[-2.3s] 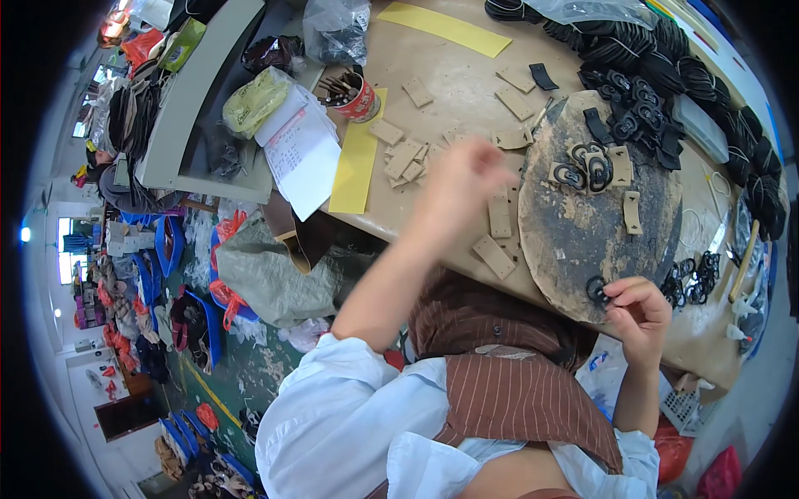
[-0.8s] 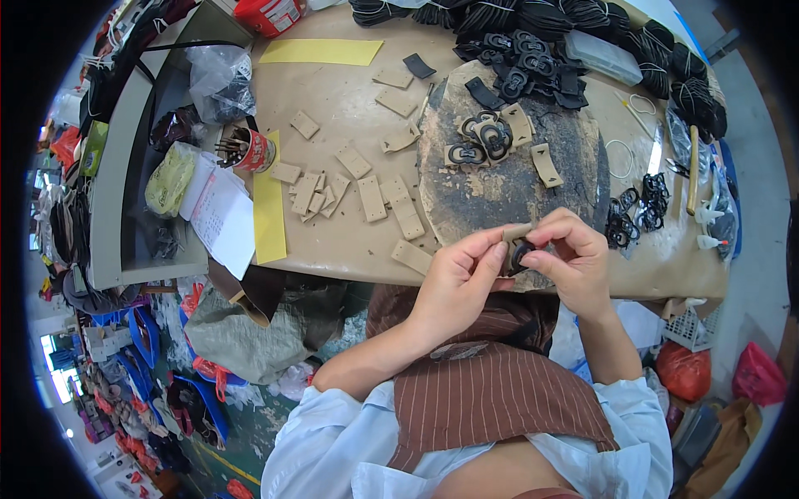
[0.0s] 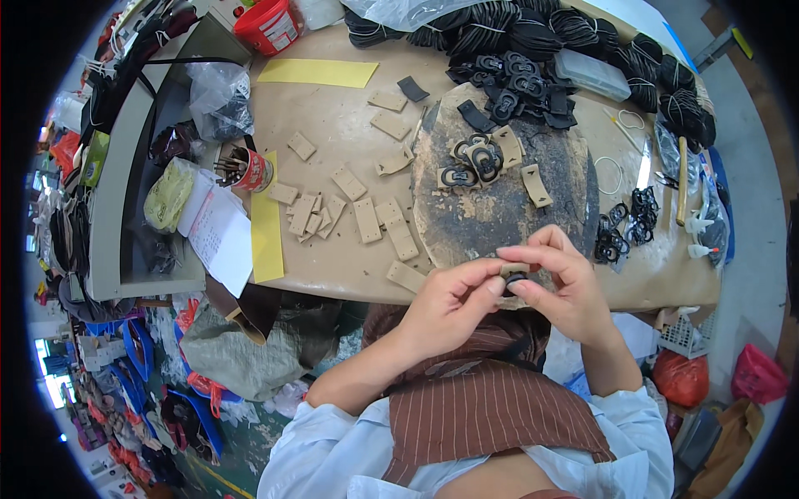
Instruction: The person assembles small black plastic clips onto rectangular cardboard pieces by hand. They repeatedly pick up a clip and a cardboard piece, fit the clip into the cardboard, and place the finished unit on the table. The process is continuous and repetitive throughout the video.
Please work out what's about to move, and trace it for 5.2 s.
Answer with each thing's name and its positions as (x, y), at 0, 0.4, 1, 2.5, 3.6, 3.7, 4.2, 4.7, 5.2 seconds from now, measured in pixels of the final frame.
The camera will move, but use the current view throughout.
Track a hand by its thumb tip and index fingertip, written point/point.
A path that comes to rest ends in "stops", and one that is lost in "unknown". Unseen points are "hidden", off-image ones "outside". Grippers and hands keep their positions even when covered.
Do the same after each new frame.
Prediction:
tan cardboard piece: (514, 269) (510, 268) (513, 272) (496, 201) stops
black plastic clip: hidden hidden hidden (639, 207) (511, 263) (510, 268) (495, 258) (497, 328) (538, 291)
left hand: (498, 289)/(510, 267) (504, 283)/(503, 260) (502, 284)/(499, 279) (473, 216)/(462, 182) (506, 263)/(517, 255) (505, 265)/(515, 261) (493, 257)/(493, 252) (494, 317)/(500, 312) (388, 128)/(400, 119)
right hand: (520, 279)/(513, 248) (529, 277)/(528, 259) (529, 278)/(524, 268) (638, 209)/(647, 205) (530, 284)/(528, 251) (530, 285)/(527, 252) (505, 286)/(513, 269) (515, 337)/(503, 316) (551, 308)/(555, 286)

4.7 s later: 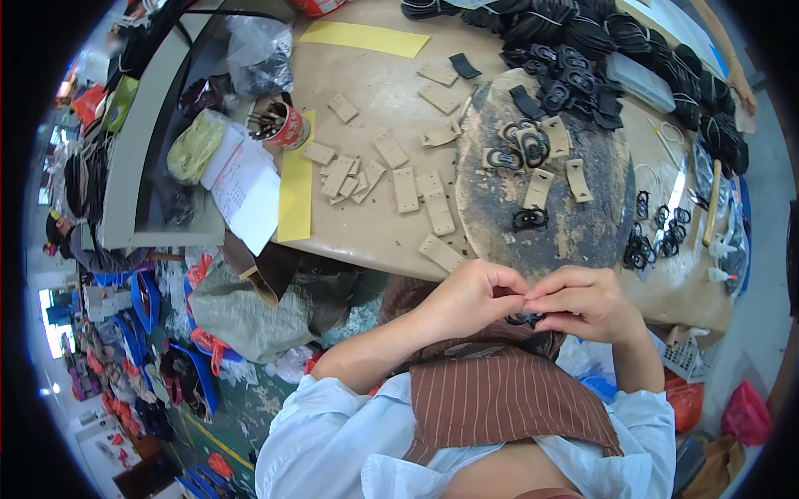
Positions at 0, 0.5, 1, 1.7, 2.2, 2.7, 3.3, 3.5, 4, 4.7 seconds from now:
tan cardboard piece: (439, 99) (443, 102) (549, 211) (558, 237) (555, 247) (551, 266) (561, 280) (560, 281) (552, 266) (568, 248)
black plastic clip: (526, 316) (571, 284) (562, 306) (572, 279) (554, 268) (548, 284) (556, 294) (556, 293) (556, 275) (569, 253)
left hand: (522, 305)/(529, 300) (434, 101)/(447, 93) (533, 229)/(538, 208) (549, 260)/(564, 242) (544, 266)/(560, 249) (538, 279)/(553, 269) (547, 301)/(561, 278) (545, 302)/(557, 282) (546, 285)/(552, 261) (556, 251)/(558, 254)
right hand: (542, 328)/(534, 305) (581, 304)/(588, 281) (576, 311)/(588, 294) (582, 291)/(593, 277) (564, 271)/(568, 256) (559, 290)/(566, 276) (558, 302)/(559, 265) (566, 287)/(559, 269) (569, 275)/(573, 253) (593, 244)/(581, 249)

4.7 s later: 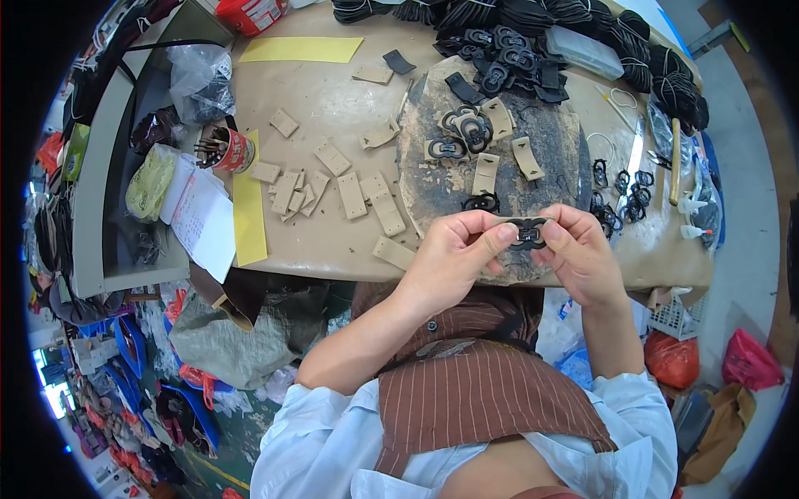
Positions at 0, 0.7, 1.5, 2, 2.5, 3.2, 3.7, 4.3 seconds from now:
tan cardboard piece: (522, 228) (520, 239) (516, 262) (503, 235) (502, 230) (507, 235) (518, 264) (519, 259)
black plastic clip: (524, 233) (523, 241) (517, 264) (509, 238) (508, 236) (512, 240) (524, 271) (520, 264)
left hand: (510, 233)/(514, 236) (513, 257)/(496, 272) (504, 267)/(511, 251) (488, 256)/(493, 233) (494, 257)/(504, 253) (495, 259)/(493, 264) (500, 290)/(500, 285) (503, 276)/(504, 260)
right hand: (549, 221)/(537, 227) (537, 247)/(535, 257) (507, 287)/(517, 250) (523, 251)/(516, 246) (528, 244)/(520, 246) (518, 260)/(515, 243) (504, 293)/(527, 249) (526, 278)/(525, 266)

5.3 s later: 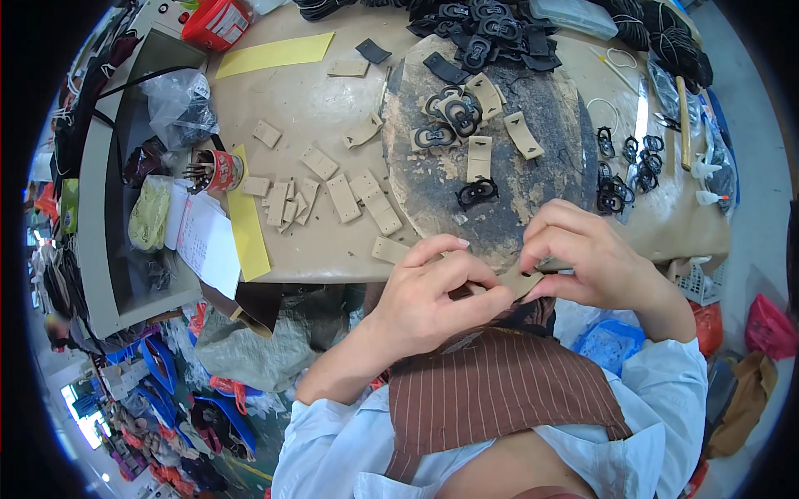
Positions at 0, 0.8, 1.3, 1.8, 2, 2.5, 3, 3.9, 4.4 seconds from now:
tan cardboard piece: (514, 282) (489, 313) (506, 273) (493, 215) (452, 116) (458, 94) stops
black plastic clip: hidden (491, 287) (506, 280) (492, 216) (454, 117) (458, 92) stops
black plastic clip: hidden hidden hidden hidden (603, 133) (504, 224) (481, 263) (494, 296) (534, 264)
left hand: (489, 306)/(504, 297) (463, 323)/(466, 297) (487, 289)/(485, 279) (470, 214)/(483, 210) (454, 125)/(446, 127) (512, 242)/(521, 222) (491, 275)/(487, 250) (489, 279)/(491, 236) (355, 86)/(352, 81)
right hand: (536, 298)/(533, 264) (535, 310)/(532, 306) (534, 288)/(528, 279) (530, 214)/(524, 199) (599, 139)/(600, 116) (522, 241)/(516, 217) (492, 305)/(501, 290) (514, 305)/(508, 283) (550, 274)/(548, 242)

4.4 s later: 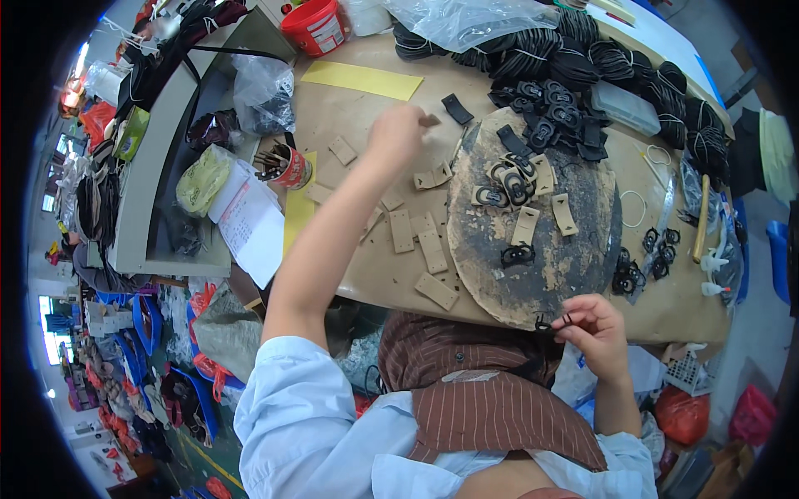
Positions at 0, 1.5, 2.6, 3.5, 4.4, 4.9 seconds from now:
tan cardboard piece: (423, 121) (542, 288) (540, 267) (549, 296) (512, 211) (512, 211)
black plastic clip: (552, 323) (543, 297) (537, 275) (542, 305) (512, 211) (512, 211)
left hand: (430, 134)/(428, 129) (531, 304)/(541, 286) (523, 279)/(521, 261) (539, 295)/(534, 285) (528, 333)/(539, 330) (513, 330)/(508, 288)
right hand: (563, 334)/(567, 307) (549, 296)/(551, 276) (554, 286)/(555, 265) (559, 319)/(566, 301) (541, 349)/(540, 325) (515, 353)/(520, 332)

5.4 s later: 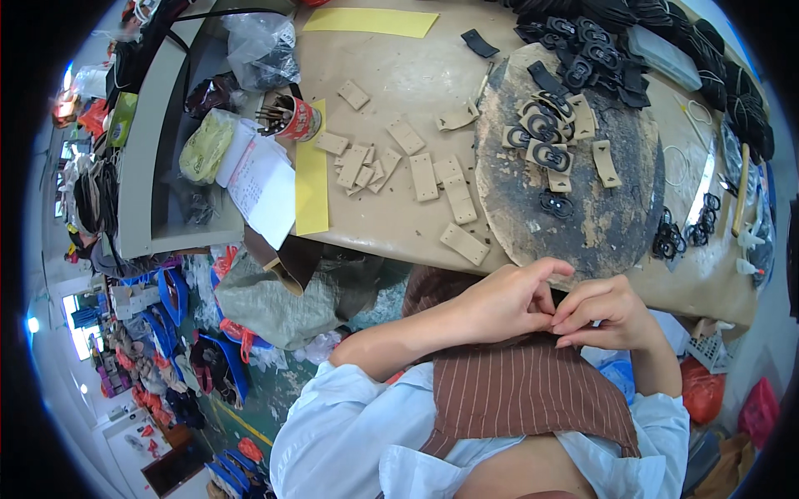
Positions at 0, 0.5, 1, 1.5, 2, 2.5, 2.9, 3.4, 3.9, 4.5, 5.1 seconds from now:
tan cardboard piece: (404, 136) (406, 131) (570, 220) (585, 237) (589, 248) (570, 262) (567, 262) (561, 266) (589, 257) stops
black plastic clip: (560, 294) (564, 290) (583, 306) (603, 295) (593, 265) (568, 278) (570, 273) (568, 273) (585, 264) (588, 258) (581, 264)
left hand: (551, 320)/(570, 269) (407, 132)/(377, 123) (563, 231)/(564, 194) (572, 253)/(579, 223) (573, 271)/(585, 236) (557, 275)/(578, 258) (565, 284)/(575, 254) (562, 280)/(563, 256) (570, 269)/(567, 245) (571, 262)/(572, 252) (569, 259)/(564, 250)
right hand: (565, 345)/(566, 331) (578, 307)/(587, 275) (597, 327)/(613, 317) (615, 306)/(633, 293) (600, 271)/(608, 254) (575, 286)/(582, 276) (581, 282)/(586, 259) (586, 282)/(587, 266) (604, 271)/(603, 253) (609, 254)/(601, 250) (598, 273)/(594, 252)

